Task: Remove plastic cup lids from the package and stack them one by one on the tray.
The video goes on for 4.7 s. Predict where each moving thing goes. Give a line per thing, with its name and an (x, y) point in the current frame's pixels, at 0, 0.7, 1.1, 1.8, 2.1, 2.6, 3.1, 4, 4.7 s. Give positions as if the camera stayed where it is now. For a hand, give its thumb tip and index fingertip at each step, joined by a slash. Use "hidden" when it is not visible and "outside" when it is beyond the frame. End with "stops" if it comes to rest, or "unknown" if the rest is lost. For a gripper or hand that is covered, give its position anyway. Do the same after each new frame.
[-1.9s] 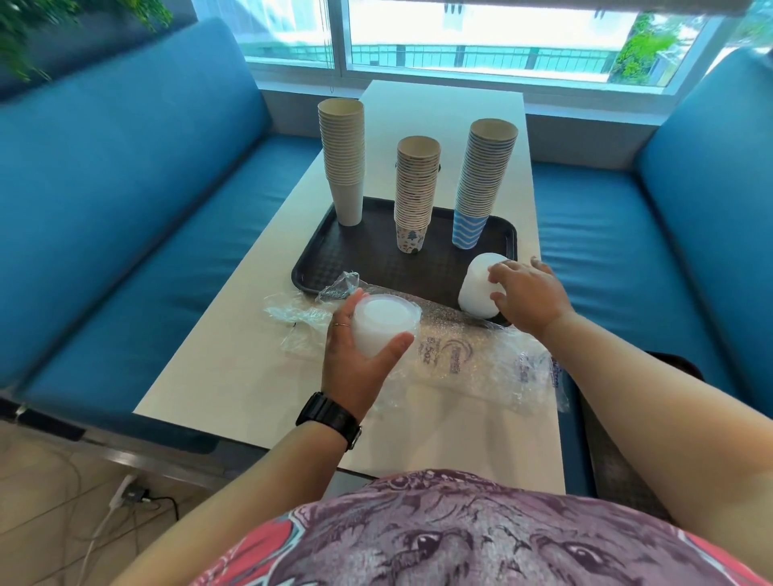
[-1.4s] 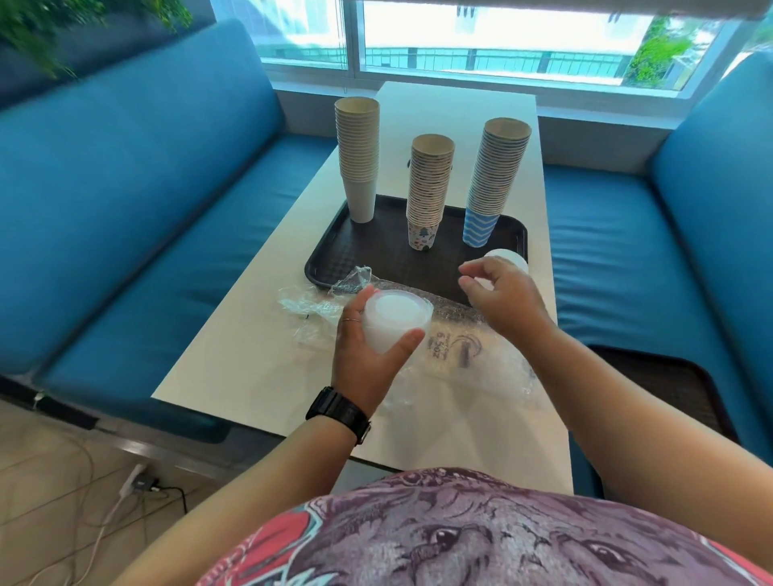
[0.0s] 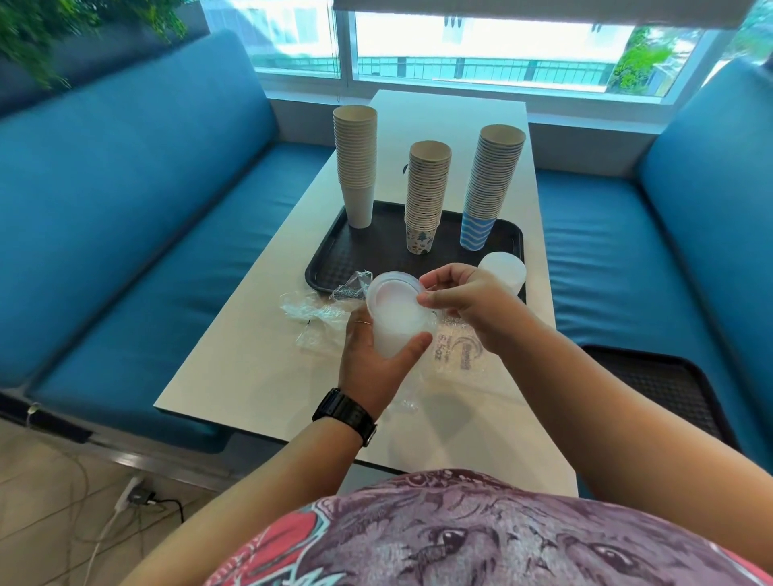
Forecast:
clear plastic package of cup lids: (403, 327) (413, 320) (413, 318) (411, 320) (413, 323) (418, 334) (417, 330) (420, 325) (422, 325)
translucent plastic cup lid: (396, 298) (515, 237) (509, 261) (508, 263) (508, 263) (508, 263) (508, 263) hidden hidden
translucent plastic cup lid: hidden hidden hidden hidden hidden (418, 319) (420, 310) (504, 261) (504, 264)
left hand: (427, 334)/(387, 295) (434, 330)/(392, 284) (433, 326)/(391, 282) (435, 332)/(389, 283) (440, 339)/(389, 284) (448, 349)/(383, 278) (441, 346)/(392, 282) (445, 336)/(397, 284) (447, 336)/(398, 284)
right hand: (417, 299)/(419, 286) (525, 246)/(519, 242) (506, 285)/(507, 273) (502, 281)/(501, 270) (450, 267)/(446, 268) (420, 297)/(417, 294) (429, 302)/(427, 288) (513, 263)/(507, 253) (506, 289)/(503, 273)

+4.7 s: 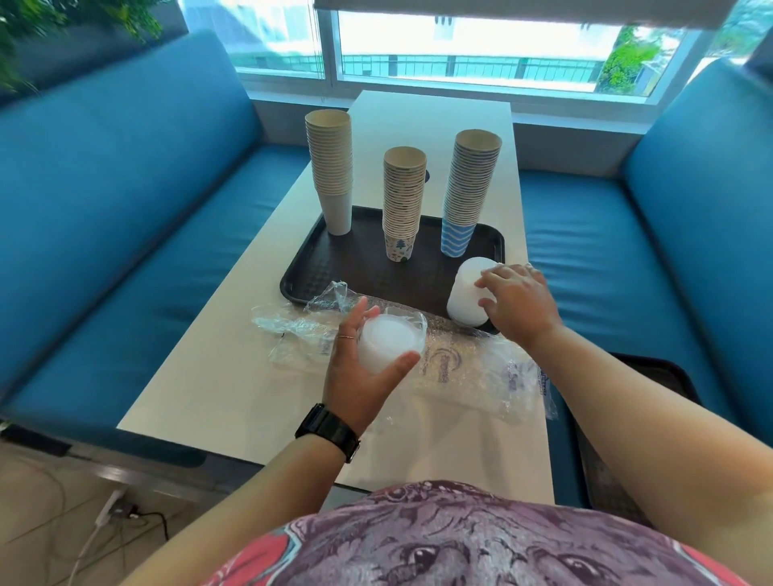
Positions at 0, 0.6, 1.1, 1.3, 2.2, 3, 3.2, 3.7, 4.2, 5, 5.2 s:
clear plastic package of cup lids: (391, 342) (385, 341) (384, 328) (385, 326) (366, 325) (360, 318) (365, 321) (379, 328) (384, 332) (395, 330) (399, 324)
translucent plastic cup lid: hidden hidden hidden hidden hidden hidden hidden (379, 317) (383, 320) (398, 321) (409, 294)
left hand: (416, 354)/(367, 298) (411, 358)/(357, 296) (394, 370)/(340, 308) (384, 363)/(348, 310) (395, 354)/(344, 286) (386, 338)/(336, 282) (386, 342)/(340, 286) (407, 348)/(365, 291) (417, 348)/(374, 295) (422, 350)/(383, 293) (427, 341)/(384, 290)
right hand: (483, 299)/(481, 282) (388, 324)/(385, 329) (397, 327)/(384, 317) (396, 316)/(388, 316) (378, 303)/(376, 317) (390, 320)/(386, 334) (394, 326)/(393, 339) (386, 302)/(393, 296) (369, 315)/(385, 290) (387, 337)/(386, 302) (411, 298)/(405, 284)

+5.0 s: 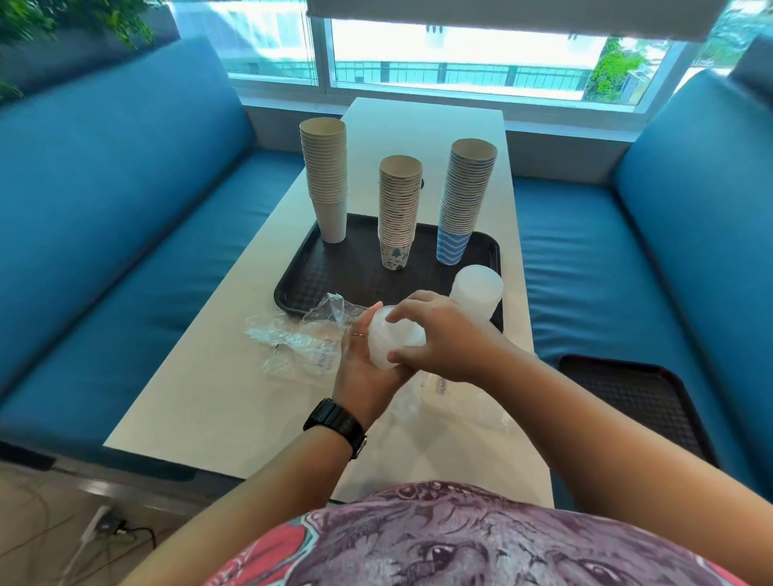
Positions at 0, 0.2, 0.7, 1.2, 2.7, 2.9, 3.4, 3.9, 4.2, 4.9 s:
clear plastic package of cup lids: (393, 342) (397, 335) (401, 328) (401, 322) (385, 342) (386, 343) (390, 348) (397, 346) (393, 347) (382, 345)
translucent plastic cup lid: (396, 333) (407, 305) (490, 270) (474, 281) (482, 287) (482, 287) (482, 287) hidden hidden hidden
translucent plastic cup lid: hidden hidden hidden hidden (394, 312) (409, 317) (424, 340) (481, 280) (478, 278) (475, 281)
left hand: (420, 362)/(381, 304) (426, 353)/(381, 300) (422, 347)/(380, 295) (422, 339)/(379, 289) (420, 360)/(367, 307) (422, 361)/(368, 307) (429, 365)/(374, 309) (426, 367)/(373, 314) (423, 367)/(368, 312) (413, 364)/(359, 309)
right hand: (386, 349)/(383, 314) (409, 309)/(403, 295) (487, 259)/(491, 258) (471, 266)/(473, 264) (382, 328)/(375, 263) (398, 326)/(403, 275) (411, 348)/(410, 303) (471, 290)/(476, 266) (461, 289)/(464, 263) (461, 288)/(458, 270)

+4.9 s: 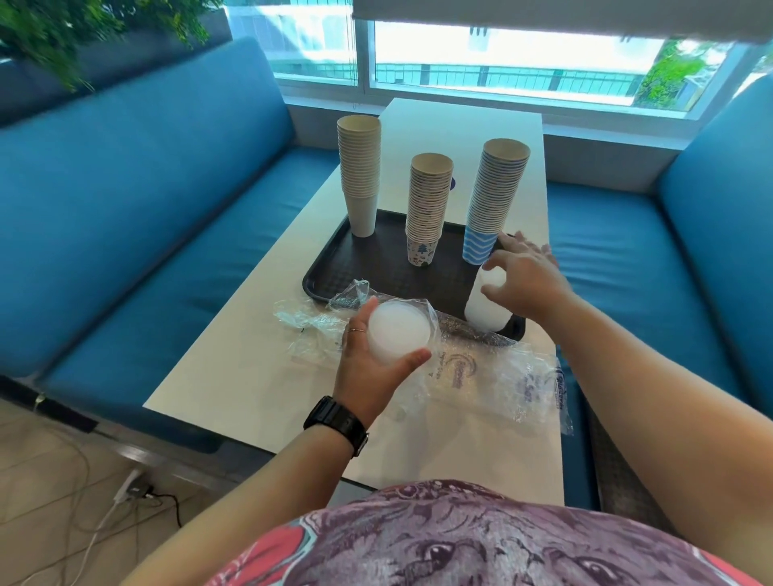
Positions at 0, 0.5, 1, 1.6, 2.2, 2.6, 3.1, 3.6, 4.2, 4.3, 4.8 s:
translucent plastic cup lid: hidden hidden hidden (378, 323) (506, 264) (500, 271) (497, 276) stops
translucent plastic cup lid: hidden hidden hidden hidden hidden hidden hidden hidden (391, 330) (387, 332) (401, 303)
left hand: (429, 352)/(381, 297) (426, 359)/(380, 300) (415, 354)/(368, 298) (419, 360)/(375, 301) (429, 354)/(382, 300) (429, 354)/(382, 303) (426, 351)/(377, 302) (426, 358)/(375, 296) (422, 362)/(374, 301) (423, 368)/(375, 304) (424, 359)/(377, 302)
right hand: (483, 286)/(482, 268) (415, 305)/(418, 313) (417, 321)/(415, 324) (369, 340)/(376, 284) (494, 274)/(517, 262) (484, 287)/(497, 270) (479, 272)/(488, 258) (397, 320)/(402, 305) (374, 329)/(381, 290) (368, 351)/(374, 297) (381, 327)/(386, 264)

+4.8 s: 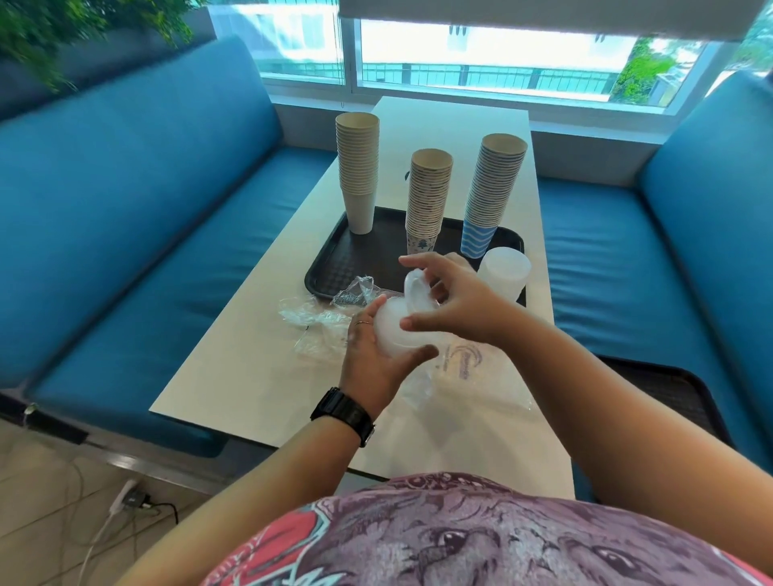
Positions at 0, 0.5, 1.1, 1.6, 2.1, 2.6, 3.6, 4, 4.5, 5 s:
clear plastic package of cup lids: (403, 330) (412, 322) (415, 313) (412, 311) (410, 318) (408, 329) (417, 317) stops
translucent plastic cup lid: (418, 294) (505, 248) (509, 260) (507, 261) (507, 261) (507, 261) hidden hidden hidden hidden
translucent plastic cup lid: hidden hidden hidden hidden (414, 304) (408, 315) (506, 237) (515, 253) stops
left hand: (436, 349)/(387, 296) (440, 342)/(390, 294) (443, 331)/(392, 290) (443, 329)/(391, 286) (444, 340)/(392, 286) (432, 349)/(389, 292) (441, 335)/(398, 288) stops
right hand: (396, 318)/(397, 257) (487, 260)/(513, 250) (493, 275)/(511, 270) (496, 270)/(511, 259) (399, 325)/(402, 279) (389, 334)/(397, 280) (481, 250)/(511, 242) (492, 268)/(511, 256) (491, 278)/(500, 260) (454, 260)/(457, 251)

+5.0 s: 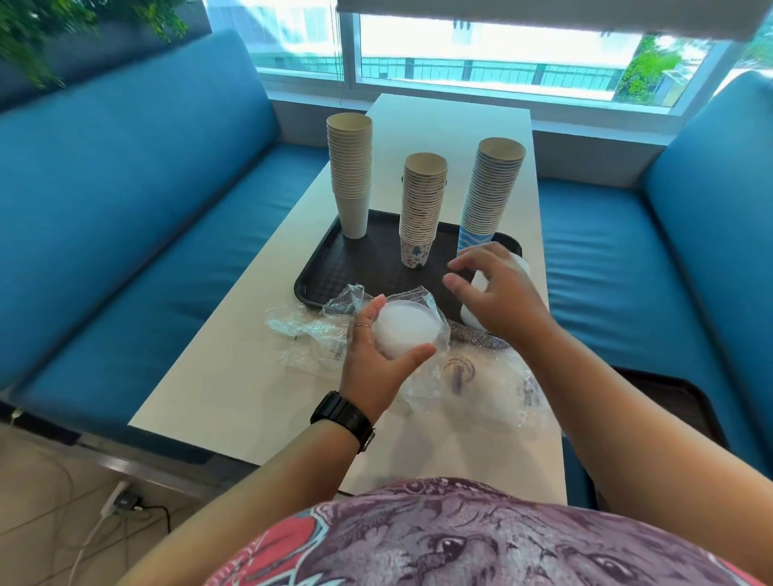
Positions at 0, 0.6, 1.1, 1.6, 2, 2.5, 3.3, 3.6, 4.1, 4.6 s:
clear plastic package of cup lids: (409, 329) (396, 346) (397, 339) (402, 341) (406, 328) (406, 324) (399, 327) (391, 334) (399, 346) (417, 342)
translucent plastic cup lid: hidden (395, 336) (403, 301) (419, 324) (487, 262) (502, 267) stops
translucent plastic cup lid: hidden hidden hidden hidden hidden hidden hidden (397, 326) (395, 332) (430, 278)
left hand: (435, 350)/(385, 297) (422, 371)/(379, 307) (419, 362)/(375, 306) (429, 353)/(392, 307) (423, 346)/(387, 306) (423, 342)/(386, 302) (428, 351)/(377, 291) (420, 362)/(370, 298) (426, 368)/(380, 301) (426, 352)/(392, 311)
right hand: (446, 274)/(449, 264) (376, 359)/(378, 296) (388, 309)/(396, 260) (410, 342)/(418, 306) (469, 280)/(481, 250) (486, 278)/(497, 262) (392, 333)/(393, 300) (378, 353)/(376, 298) (377, 346)/(379, 303) (417, 266)/(426, 237)

